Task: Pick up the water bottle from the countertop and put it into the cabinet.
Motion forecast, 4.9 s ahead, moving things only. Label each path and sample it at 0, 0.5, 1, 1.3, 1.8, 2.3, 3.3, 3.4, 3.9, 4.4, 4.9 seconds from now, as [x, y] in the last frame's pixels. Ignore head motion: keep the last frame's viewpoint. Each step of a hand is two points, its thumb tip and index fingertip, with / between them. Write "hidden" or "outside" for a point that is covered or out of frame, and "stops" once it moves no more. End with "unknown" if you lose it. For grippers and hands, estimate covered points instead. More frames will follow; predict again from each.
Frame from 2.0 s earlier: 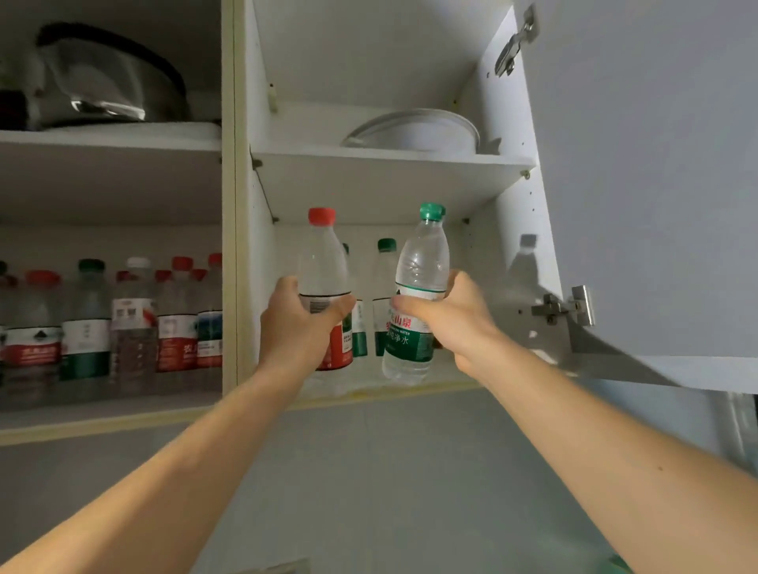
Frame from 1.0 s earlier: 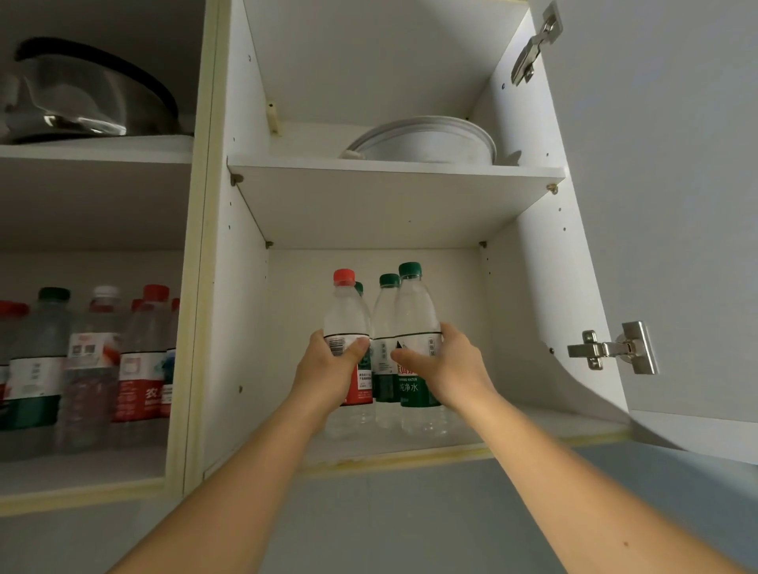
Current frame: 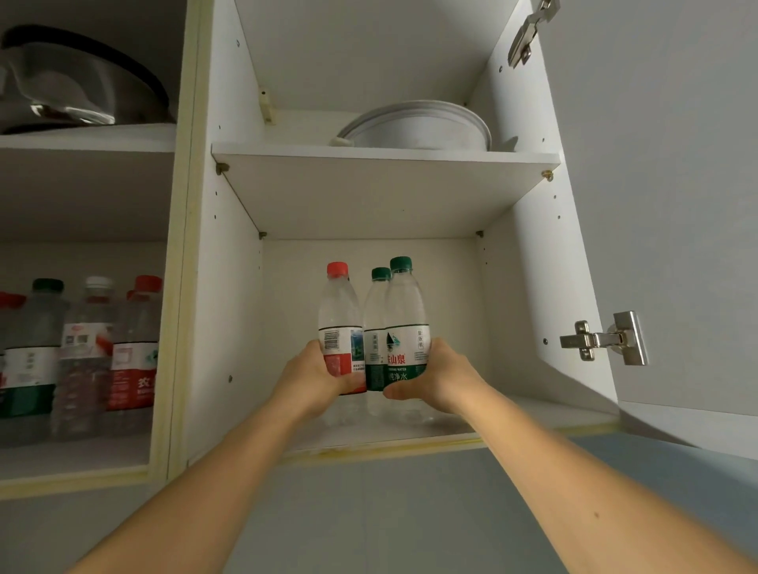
red-capped water bottle: [341, 343] [363, 340] stops
left hand: [369, 376]/[346, 350] [344, 344]/[324, 329] outside outside outside outside outside outside outside outside outside
right hand: [384, 394]/[404, 359] [403, 384]/[423, 349] outside outside outside outside outside outside outside outside outside

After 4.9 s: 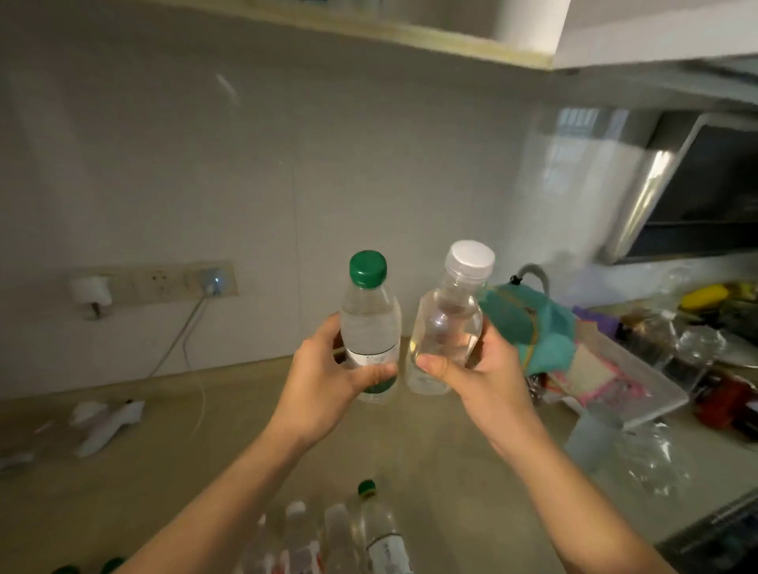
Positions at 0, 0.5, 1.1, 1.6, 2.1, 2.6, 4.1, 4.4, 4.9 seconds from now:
green-capped water bottle: [371, 325] hidden outside outside outside outside stops
clear unlabeled white-capped bottle: [449, 320] outside outside outside outside outside stops
clear unlabeled white-capped bottle: [342, 544] hidden hidden hidden hidden hidden outside outside [348, 448]
green-capped bottle with yellow neck ring: [383, 535] hidden hidden hidden hidden hidden [389, 563] [393, 533] [407, 436]
left hand: [396, 368]/[377, 325] outside outside outside outside outside [349, 504]/[336, 505] [358, 496]/[346, 498] [356, 437]/[342, 408]
right hand: [419, 362]/[438, 317] outside outside outside outside [396, 34]/[385, 22] [360, 519]/[377, 497] [370, 497]/[384, 471] [391, 446]/[404, 409]

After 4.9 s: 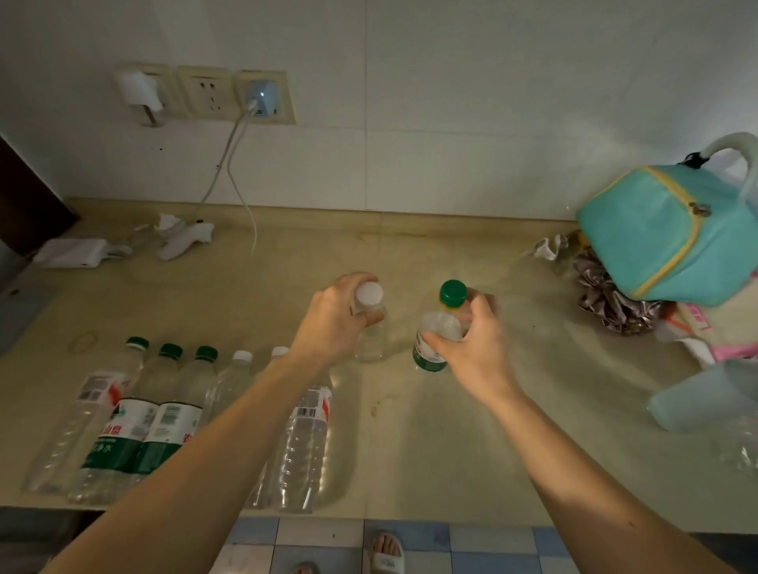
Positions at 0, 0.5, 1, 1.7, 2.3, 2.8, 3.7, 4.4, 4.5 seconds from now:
clear unlabeled white-capped bottle: [370, 322] [377, 343] [376, 344] [304, 150] hidden hidden hidden hidden hidden
green-capped bottle with yellow neck ring: [441, 329] [447, 337] [447, 338] [439, 174] hidden hidden hidden hidden hidden
left hand: [381, 314]/[374, 279] [392, 333]/[382, 297] [393, 371]/[366, 329] [335, 202]/[312, 158] unknown
right hand: [420, 334]/[449, 299] [429, 343]/[460, 306] [418, 371]/[443, 344] [374, 230]/[414, 202] unknown

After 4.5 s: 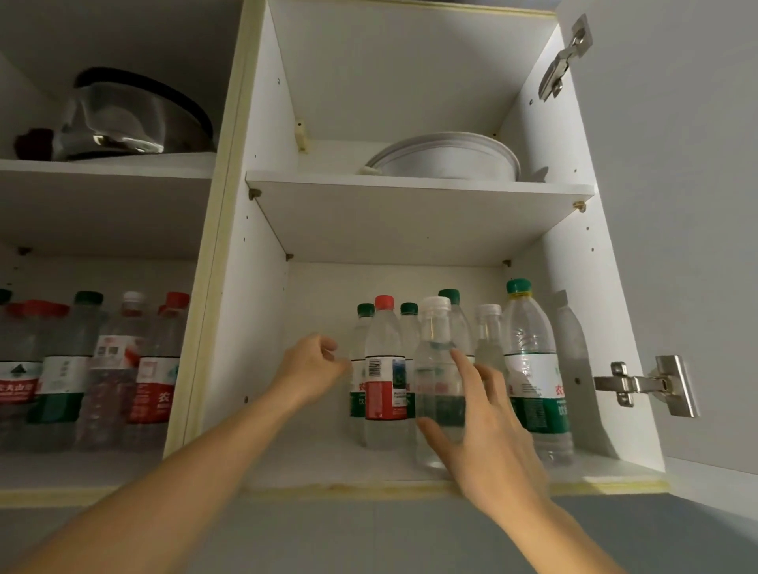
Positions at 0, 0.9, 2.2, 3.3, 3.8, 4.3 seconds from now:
red-capped water bottle: [385, 373] [385, 373] [385, 373] [385, 372] [354, 371] [335, 371]
green-capped water bottle: [360, 367] [354, 372] [314, 373] [292, 368] stops
left hand: [350, 359]/[335, 342] [358, 396]/[361, 379] [323, 397]/[331, 335] [400, 357]/[374, 332] [369, 384]/[345, 355] [340, 417]/[353, 338]

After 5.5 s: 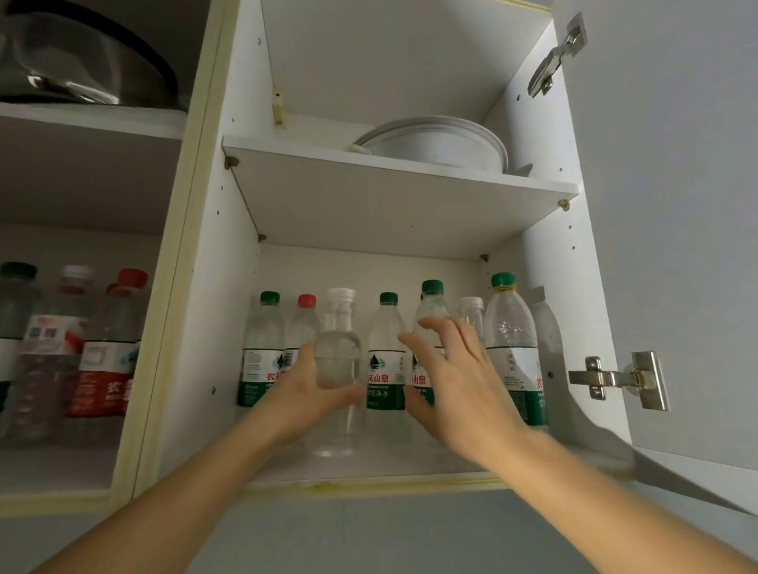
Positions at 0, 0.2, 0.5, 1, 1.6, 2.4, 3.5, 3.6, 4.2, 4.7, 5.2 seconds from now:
green-capped water bottle: [386, 365] [386, 365] [386, 365] [386, 365] [386, 365] [379, 360] [366, 363] [369, 362] [373, 362] [376, 356] [376, 356]
green-capped water bottle: [432, 361] [431, 363] [444, 358] [478, 361] [487, 357] stops
green-capped bottle with yellow neck ring: [514, 359] [514, 359] [514, 359] [514, 359] [514, 359] [514, 359] [514, 359] [514, 359] [514, 359] [546, 362] [566, 365]
left hand: [371, 384]/[340, 338] [362, 382]/[325, 338] [362, 379]/[323, 333] [361, 379]/[319, 333] [365, 381]/[324, 333] [359, 393]/[337, 359] [344, 415]/[349, 325] [345, 413]/[350, 327] [347, 399]/[344, 327] [438, 358]/[419, 316] [449, 390]/[426, 377]
right hand: [407, 392]/[401, 337] [407, 424]/[394, 380] [420, 425]/[426, 395] [457, 424]/[457, 393] [407, 385]/[392, 339] [386, 408]/[366, 328] [369, 402]/[366, 325] [372, 400]/[368, 322] [382, 385]/[377, 325] [508, 372]/[514, 311] [531, 418]/[563, 345]

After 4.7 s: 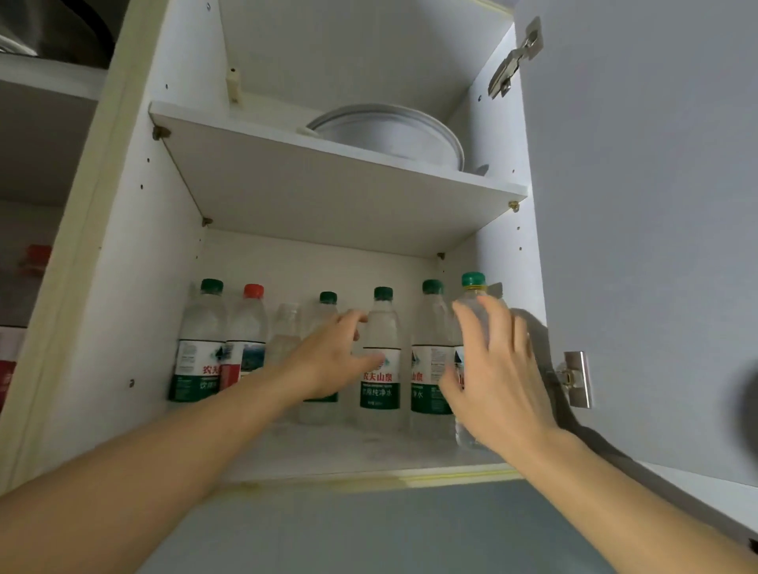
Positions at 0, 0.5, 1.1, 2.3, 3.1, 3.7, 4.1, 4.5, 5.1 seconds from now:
green-capped water bottle: [380, 361] [379, 360] [359, 358] [334, 354] stops
green-capped water bottle: [434, 361] [434, 361] [434, 361] [431, 359] [286, 353] [285, 357] stops
clear unlabeled white-capped bottle: [469, 362] [469, 362] [469, 362] [469, 362] [469, 362] [469, 362] [469, 362] [469, 366] [428, 366]
green-capped bottle with yellow neck ring: [476, 359] [477, 362] [477, 362] [475, 361] [392, 361] stops
left hand: [383, 354]/[368, 311] [395, 387]/[374, 373] [380, 392]/[352, 364] [435, 399]/[433, 382] [302, 393]/[283, 368] stops
right hand: [448, 369]/[457, 308] [469, 416]/[502, 344] [477, 417]/[503, 352] [461, 412]/[506, 355] [380, 411]/[406, 374] [390, 385]/[398, 379] [381, 367]/[385, 360] [488, 401]/[443, 354] [433, 393]/[416, 332]

